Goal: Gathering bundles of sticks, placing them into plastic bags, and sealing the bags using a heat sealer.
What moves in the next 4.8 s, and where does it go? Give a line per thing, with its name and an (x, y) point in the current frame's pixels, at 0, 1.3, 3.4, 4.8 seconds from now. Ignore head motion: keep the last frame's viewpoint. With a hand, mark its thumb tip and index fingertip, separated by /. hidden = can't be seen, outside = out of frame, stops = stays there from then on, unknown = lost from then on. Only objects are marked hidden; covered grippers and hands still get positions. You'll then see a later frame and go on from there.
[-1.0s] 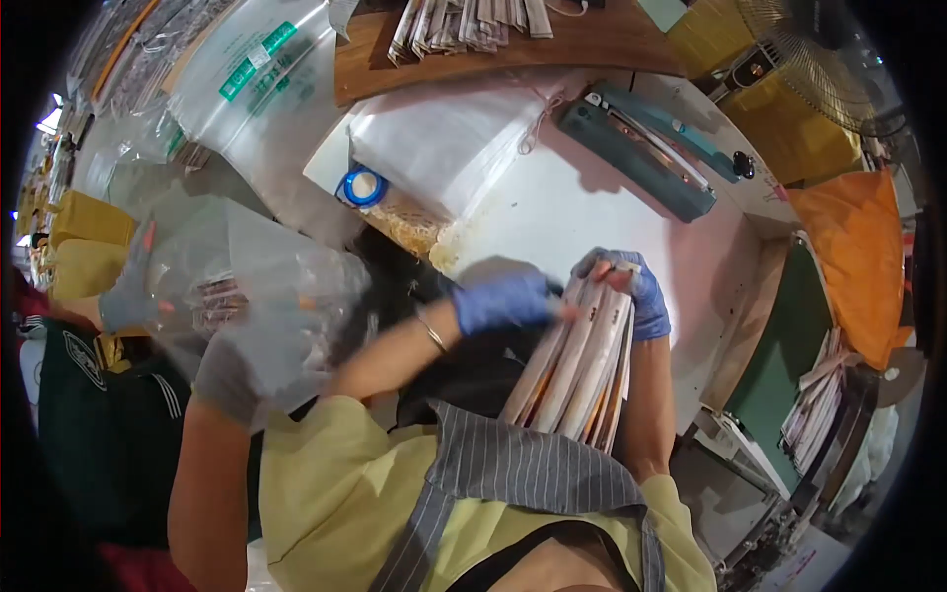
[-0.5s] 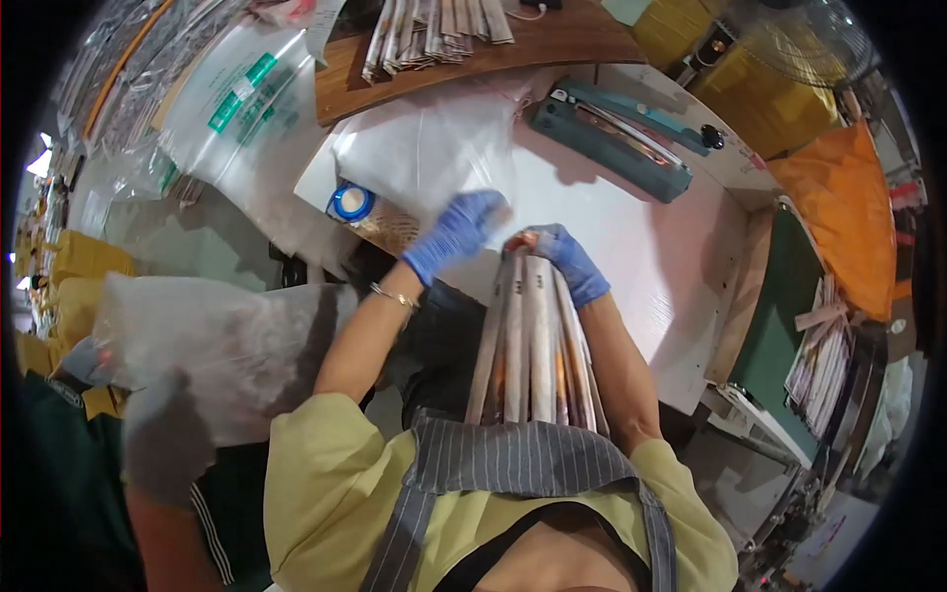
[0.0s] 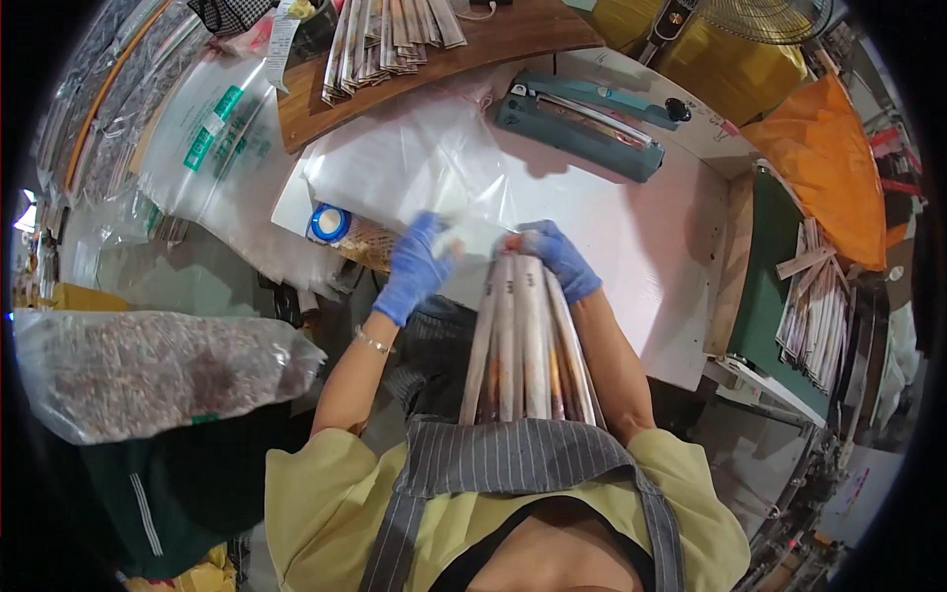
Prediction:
bundle of wrapped stick packets: (524, 337) (602, 190) (467, 221) (498, 213)
clear plastic bag: (436, 178) (628, 216) (479, 217) (494, 217)
long narrow stick packet: hidden hidden (830, 360) (730, 283)
left hand: (446, 242)/(452, 215) (532, 178)/(543, 150) (471, 183)/(469, 156) (727, 293)/(718, 306)
right hand: (530, 241)/(518, 252) (662, 278)/(660, 265) (816, 287)/(825, 284) (776, 249)/(779, 246)

